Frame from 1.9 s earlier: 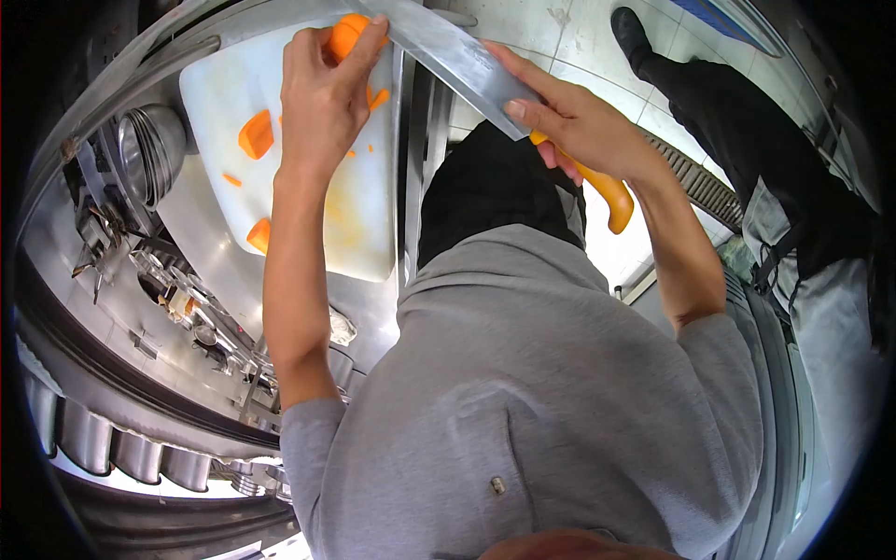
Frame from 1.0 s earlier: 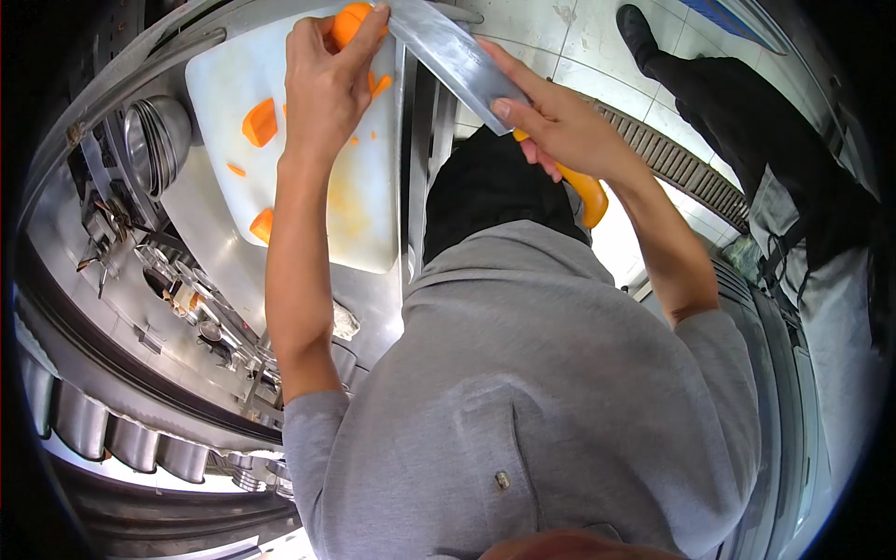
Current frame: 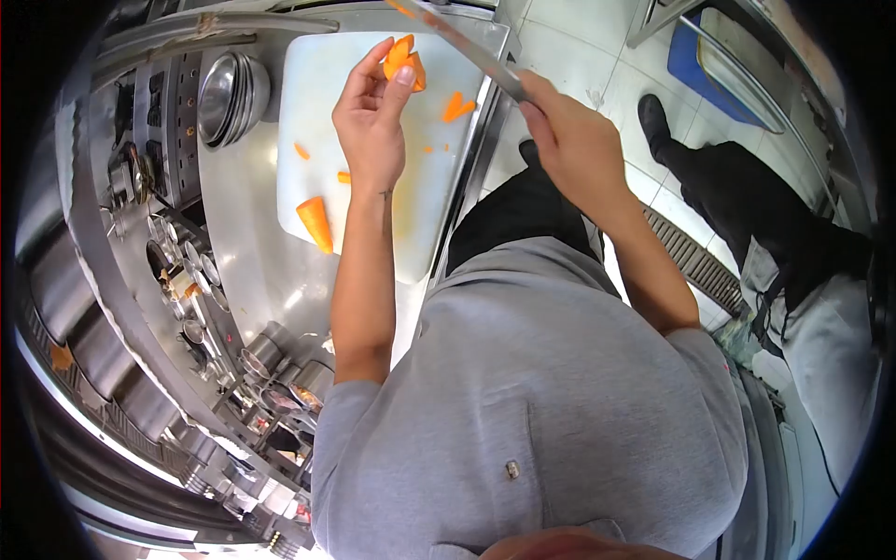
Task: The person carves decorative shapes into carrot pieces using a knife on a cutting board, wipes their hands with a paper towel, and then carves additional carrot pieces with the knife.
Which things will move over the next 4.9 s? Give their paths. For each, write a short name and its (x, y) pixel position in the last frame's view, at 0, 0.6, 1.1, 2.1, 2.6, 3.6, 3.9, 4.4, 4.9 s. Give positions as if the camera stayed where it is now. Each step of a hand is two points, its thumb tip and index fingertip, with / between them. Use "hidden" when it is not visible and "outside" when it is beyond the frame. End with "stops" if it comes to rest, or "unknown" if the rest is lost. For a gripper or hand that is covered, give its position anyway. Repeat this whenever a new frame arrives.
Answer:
chef's knife with yellow handle: (497, 74) (508, 138) (554, 121) (560, 149) (563, 154) (569, 154) (553, 159) (514, 165) (576, 139)
notched carved carrot piece: (403, 60) (277, 122) (353, 101) (452, 63) (452, 66) (460, 60) (463, 66) (460, 61) (453, 55)
left hand: (412, 67)/(392, 43) (282, 125)/(251, 109) (378, 103)/(351, 82) (468, 56)/(428, 78) (469, 56)/(431, 78) (473, 50)/(435, 67) (460, 46)/(442, 49) (457, 47)/(438, 52) (468, 45)/(433, 64)
right hand: (531, 112)/(508, 66) (557, 189)/(531, 155) (586, 179)/(582, 137) (577, 172)/(576, 155) (581, 177)/(588, 187) (580, 174)/(589, 181) (559, 181)/(571, 189) (516, 195)/(531, 196) (587, 157)/(593, 155)

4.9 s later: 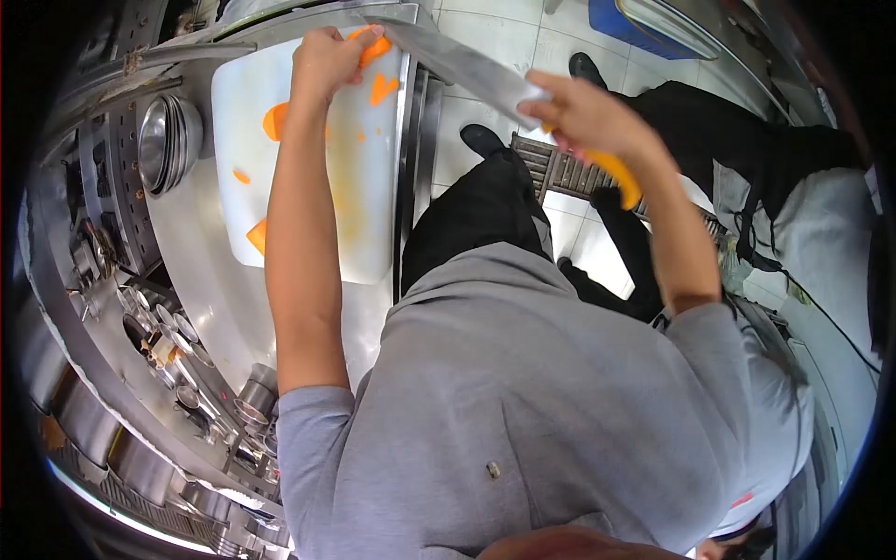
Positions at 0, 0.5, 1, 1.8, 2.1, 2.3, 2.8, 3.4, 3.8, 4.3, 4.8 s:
chef's knife with yellow handle: (507, 92) (474, 123) (468, 125) (471, 119) (466, 113) (465, 114) (458, 114) (450, 111) (461, 103) (457, 102) (451, 105)
left hand: (382, 31)/(352, 58) (390, 33)/(356, 60) (393, 42)/(352, 70) (402, 35)/(362, 64) (401, 36)/(361, 66) (399, 38)/(359, 67) (395, 38)/(354, 68) (398, 34)/(357, 63) (397, 32)/(359, 61) (389, 28)/(359, 58) (400, 30)/(363, 57)
right hand: (522, 106)/(529, 105) (486, 131)/(487, 151) (487, 138)/(487, 159) (491, 136)/(499, 156) (486, 129)/(498, 150) (484, 126)/(496, 149) (471, 122)/(469, 140) (454, 129)/(472, 145) (469, 113)/(473, 127) (468, 108)/(461, 126) (463, 113)/(453, 130)

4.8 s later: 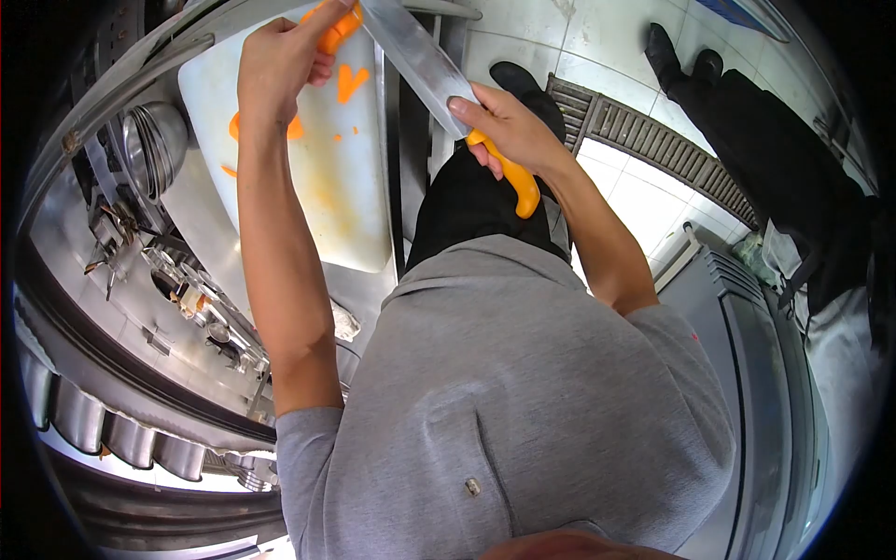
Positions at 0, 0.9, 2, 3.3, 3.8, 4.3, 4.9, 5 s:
chef's knife with yellow handle: (440, 87) (436, 78) (357, 17) (298, 101) (327, 115) (495, 78) (442, 138) (429, 147)
notched carved carrot piece: (337, 27) (337, 25) (237, 80) (193, 322) (218, 335) (209, 315) (222, 270) (223, 265)
left hand: (350, 4)/(318, 39) (359, 0)/(323, 33) (258, 92)/(244, 61) (191, 306)/(184, 315) (212, 318)/(213, 326) (208, 296)/(204, 307) (229, 255)/(219, 266) (231, 250)/(220, 262)
right hand: (452, 103)/(446, 116) (441, 94)/(444, 111) (388, 83)/(392, 62) (341, 136)/(298, 124) (392, 141)/(339, 140) (553, 99)/(510, 86) (510, 165)/(460, 146) (490, 170)/(451, 146)

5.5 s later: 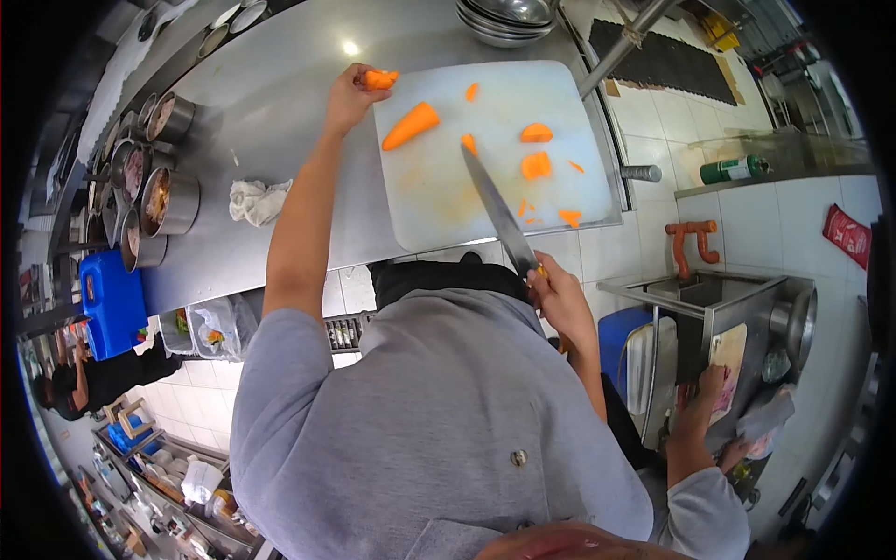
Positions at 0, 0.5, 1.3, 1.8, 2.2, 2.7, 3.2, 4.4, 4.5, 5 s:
chef's knife with yellow handle: (512, 238) (519, 241) (586, 246) (556, 222) (565, 145) (572, 140) stops
notched carved carrot piece: (379, 80) (399, 99) stops
half-round carrot chunk: (535, 133) (535, 133) (535, 133) (464, 132) (458, 170) stops
left hand: (389, 92)/(377, 75) (377, 80)/(365, 73) (539, 143)/(543, 118) (470, 137)/(473, 120) (404, 218)/(407, 189) (219, 246)/(212, 227) unknown
right hand: (531, 273)/(530, 254) (533, 278)/(537, 260) (583, 285)/(589, 273) (563, 264)/(568, 245) (549, 200)/(565, 184) (401, 290)/(402, 265) (365, 373)/(362, 354) (381, 422)/(398, 413) (392, 426)/(410, 418) (412, 425)/(426, 417)

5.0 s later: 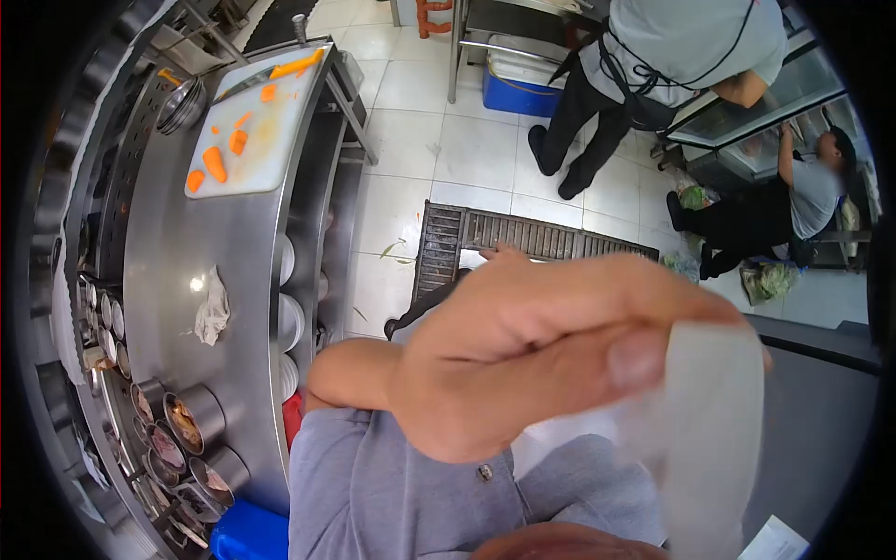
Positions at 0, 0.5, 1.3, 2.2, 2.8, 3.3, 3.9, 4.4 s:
chef's knife with yellow handle: (263, 76) (263, 76) (263, 76) (263, 76) (263, 76) (254, 98) (278, 113) (275, 123)
half-round carrot chunk: (238, 141) (238, 141) (238, 141) (238, 141) (238, 141) (238, 141) (230, 156) (241, 169)
white paper towel: (707, 434) (588, 345) (492, 278) (387, 246) (336, 474) hidden hidden hidden
left hand: (654, 341)/(744, 323) (641, 319)/(720, 302) (499, 262)/(516, 252) (382, 235)/(384, 227) (330, 483)/(335, 504) (219, 205)/(211, 202) (237, 171)/(227, 166) (252, 187)/(238, 181)
right hand: (483, 270)/(478, 253) (494, 276)/(493, 259) (501, 270)/(493, 259) (397, 235)/(386, 231) (308, 199)/(301, 196) (272, 102)/(264, 99) (299, 121)/(297, 120) (296, 142)/(295, 137)

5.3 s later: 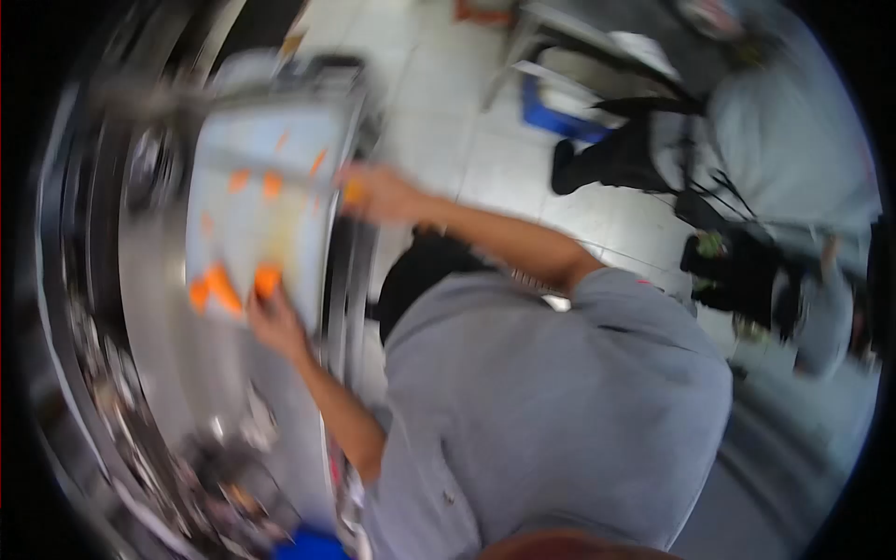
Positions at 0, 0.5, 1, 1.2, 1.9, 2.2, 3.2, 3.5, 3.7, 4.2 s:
chef's knife with yellow handle: (319, 186) (381, 165) (328, 154) (323, 153) (365, 230) (390, 236) (374, 241) (377, 243) (367, 253) (353, 265)
half-round carrot chunk: (267, 281) (272, 284) (273, 284) (271, 285) (271, 287) (262, 288) (276, 287) (283, 275) (275, 273) (283, 267)
left hand: (276, 281)/(257, 282) (280, 289)/(259, 290) (279, 290)/(260, 291) (282, 290)/(258, 291) (284, 292)/(250, 288) (269, 294)/(255, 290) (292, 295)/(270, 278) (277, 278)/(273, 270) (257, 279)/(269, 277) (279, 264)/(285, 279)
right hand: (343, 213)/(336, 188) (358, 169)/(355, 156) (380, 172)/(336, 162) (373, 173)/(335, 163) (399, 221)/(414, 227) (435, 233)/(448, 236) (420, 242)/(416, 239) (421, 244)/(414, 237) (410, 253)/(409, 245) (392, 260)/(392, 246)

